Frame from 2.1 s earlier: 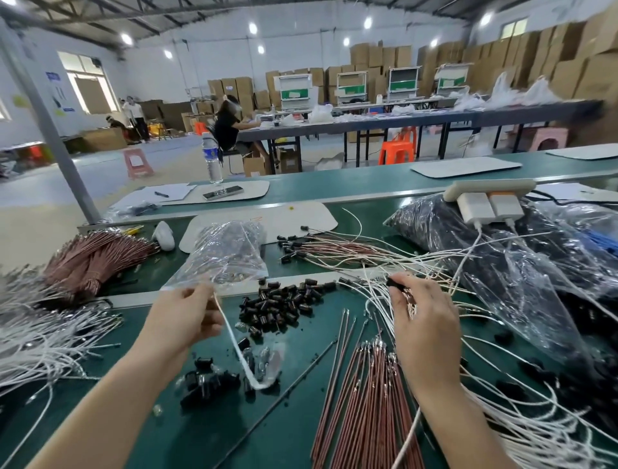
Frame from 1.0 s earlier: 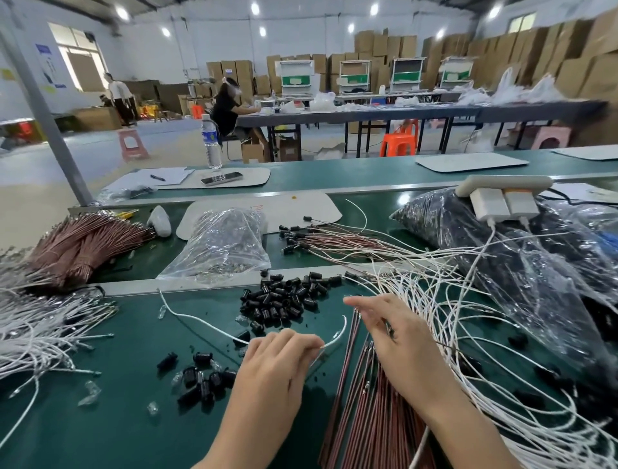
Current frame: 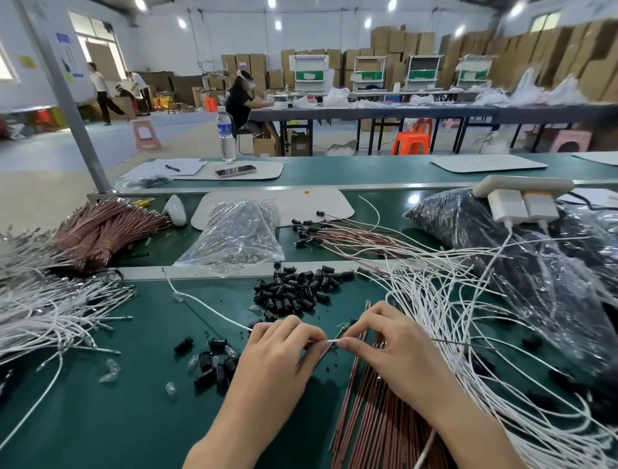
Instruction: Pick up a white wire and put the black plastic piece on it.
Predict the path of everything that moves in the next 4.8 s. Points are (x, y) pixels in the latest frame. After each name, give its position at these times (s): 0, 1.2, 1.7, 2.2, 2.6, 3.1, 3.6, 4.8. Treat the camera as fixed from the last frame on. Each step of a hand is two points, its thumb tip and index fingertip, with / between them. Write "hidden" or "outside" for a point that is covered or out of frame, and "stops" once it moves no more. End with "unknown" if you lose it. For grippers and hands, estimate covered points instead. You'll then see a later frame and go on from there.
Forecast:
white wire: (247, 329) (234, 326) (239, 325) (242, 329) (244, 332) (242, 334) stops
black plastic socket: hidden (352, 324) (345, 326) (341, 327) (340, 331) (338, 331) (336, 332) (345, 328)
copper-brown wire: (439, 340) (441, 343) (433, 342) (428, 337) stops
left hand: (327, 339)/(321, 344) (303, 326)/(308, 324) (301, 326)/(311, 329) (302, 330)/(312, 335) (303, 331)/(312, 339) (291, 329)/(305, 337) (298, 331)/(307, 339) (304, 326)/(309, 334)
right hand: (340, 344)/(346, 343) (358, 323)/(345, 320) (348, 338)/(339, 321) (344, 339)/(334, 320) (341, 341)/(331, 319) (343, 338)/(331, 317) (341, 338)/(331, 313) (348, 331)/(329, 330)

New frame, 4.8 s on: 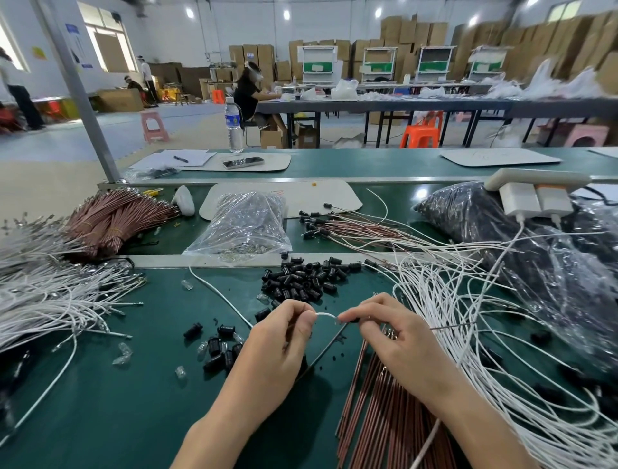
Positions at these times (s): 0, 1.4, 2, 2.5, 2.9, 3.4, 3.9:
white wire: (250, 325) (251, 326) (249, 331) (242, 336) (243, 327) (247, 319) (234, 328)
black plastic socket: (353, 318) (361, 327) (357, 331) (355, 330) (360, 332) (359, 335) (359, 338)
left hand: (313, 314)/(317, 322) (327, 331)/(328, 331) (325, 327)/(329, 334) (316, 320)/(311, 348) (322, 324)/(328, 324) (326, 331)/(326, 330) (321, 338)/(317, 339)
right hand: (356, 321)/(338, 320) (343, 330)/(340, 325) (338, 333)/(334, 328) (339, 325)/(330, 326) (338, 329)/(334, 337) (339, 334)/(336, 344) (337, 337)/(335, 344)

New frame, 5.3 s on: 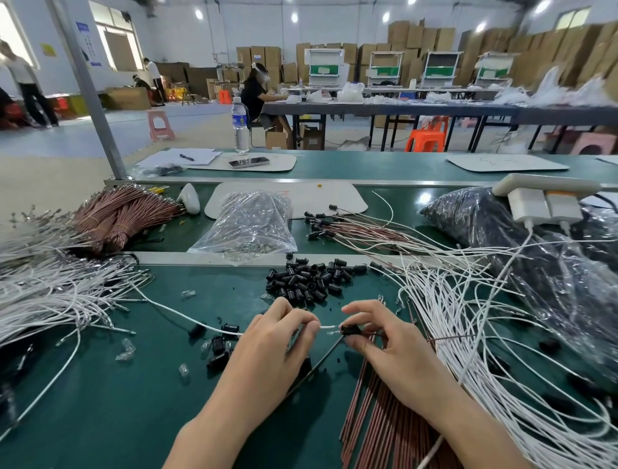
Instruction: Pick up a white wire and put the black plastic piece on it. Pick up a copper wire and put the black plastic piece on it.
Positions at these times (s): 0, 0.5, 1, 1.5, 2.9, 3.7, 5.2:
white wire: (232, 333) (235, 334) (235, 334) (235, 334) (233, 336) (233, 336) (366, 282)
black plastic socket: (351, 330) (349, 332) (347, 331) (346, 331) (345, 335) (334, 328) (246, 287)
copper-brown wire: (430, 339) (429, 339) (427, 339) (426, 338) (411, 337) (409, 346) (312, 286)
left hand: (317, 325)/(319, 329) (325, 329)/(326, 331) (321, 323)/(325, 327) (325, 327)/(328, 331) (327, 336)/(329, 329) (332, 339)/(330, 331) (245, 288)/(250, 277)
right hand: (346, 339)/(342, 311) (344, 341)/(338, 313) (342, 342)/(337, 309) (340, 343)/(335, 307) (339, 348)/(333, 301) (336, 346)/(328, 309) (504, 279)/(494, 274)

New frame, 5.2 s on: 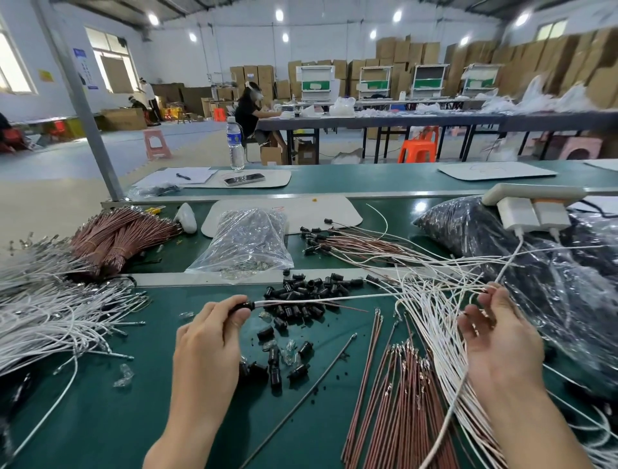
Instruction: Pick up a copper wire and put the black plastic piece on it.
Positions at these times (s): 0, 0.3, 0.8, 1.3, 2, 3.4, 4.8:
white wire: (362, 297) (370, 283) (431, 300) (441, 303) (441, 320) (446, 315) (446, 322)
black plastic socket: (243, 307) (260, 299) (340, 326) (350, 322) (350, 325) stops
copper-brown wire: (309, 303) (312, 294) (378, 307) (389, 307) (384, 302) stops
left hand: (242, 308)/(247, 296) (260, 305)/(263, 297) (330, 336)/(335, 330) (333, 339)/(339, 337) (336, 342)/(336, 353) (326, 341)/(332, 359) (329, 344)/(332, 362)
right hand: (497, 289)/(486, 284) (465, 273)/(464, 258) (354, 317)/(342, 311) (365, 314)/(352, 309) (353, 321)/(345, 313) (337, 343)/(348, 303) (333, 342)/(326, 342)

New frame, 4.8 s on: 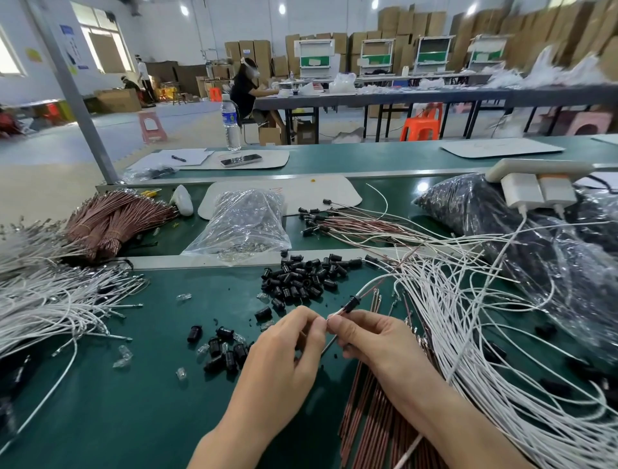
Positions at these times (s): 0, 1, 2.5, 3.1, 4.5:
white wire: (444, 300) (450, 286) (478, 299) (469, 297) (465, 300)
black plastic socket: (351, 305) (357, 298) (382, 296) (385, 296) (380, 300)
copper-brown wire: (384, 278) (389, 273) (411, 295) (409, 297) (405, 297)
left hand: (325, 323)/(329, 341) (327, 315)/(331, 327) (315, 299)/(327, 290) (348, 308)/(347, 294) (335, 316)/(341, 299)
right hand: (329, 321)/(323, 321) (333, 311)/(326, 310) (359, 301)/(350, 303) (362, 299)/(351, 301) (355, 304)/(344, 306)

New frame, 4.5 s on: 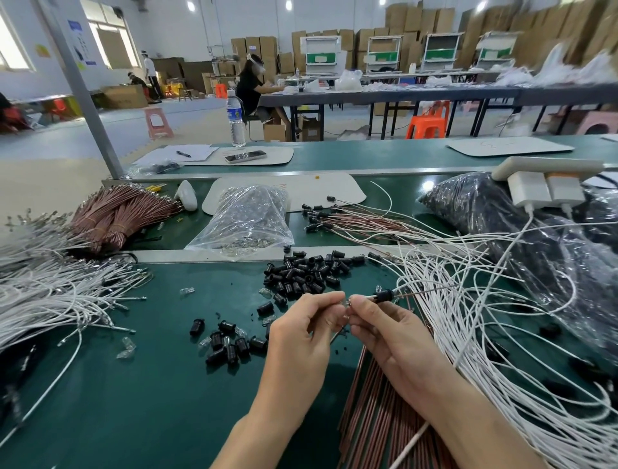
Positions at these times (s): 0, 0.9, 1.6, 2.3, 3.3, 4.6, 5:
white wire: (468, 298) (466, 302) (456, 290) (443, 273) (418, 283) (447, 237) (447, 237)
black plastic socket: (382, 297) (376, 300) (365, 290) (349, 300) (294, 286) hidden hidden
copper-brown wire: (408, 294) (404, 298) (394, 287) (398, 293) (368, 285) (374, 223) (374, 223)
copper-brown wire: (335, 337) (335, 337) (335, 337) (335, 337) (335, 337) (332, 358) (340, 347)
black plastic socket: hidden hidden hidden hidden hidden (361, 258) (342, 270)
small clear bulb: (345, 303) (338, 307) (330, 302) hidden hidden hidden hidden
left hand: (337, 312)/(343, 295) (344, 314)/(347, 299) (339, 308)/(343, 296) (341, 309)/(347, 294) (309, 284)/(313, 285) (296, 350)/(303, 356) (308, 363)/(315, 353)
right hand: (356, 300)/(346, 302) (352, 301)/(336, 307) (383, 278)/(355, 284) (361, 293)/(343, 286) (390, 281)/(376, 279) (396, 255)/(386, 245) (330, 274)/(333, 266)

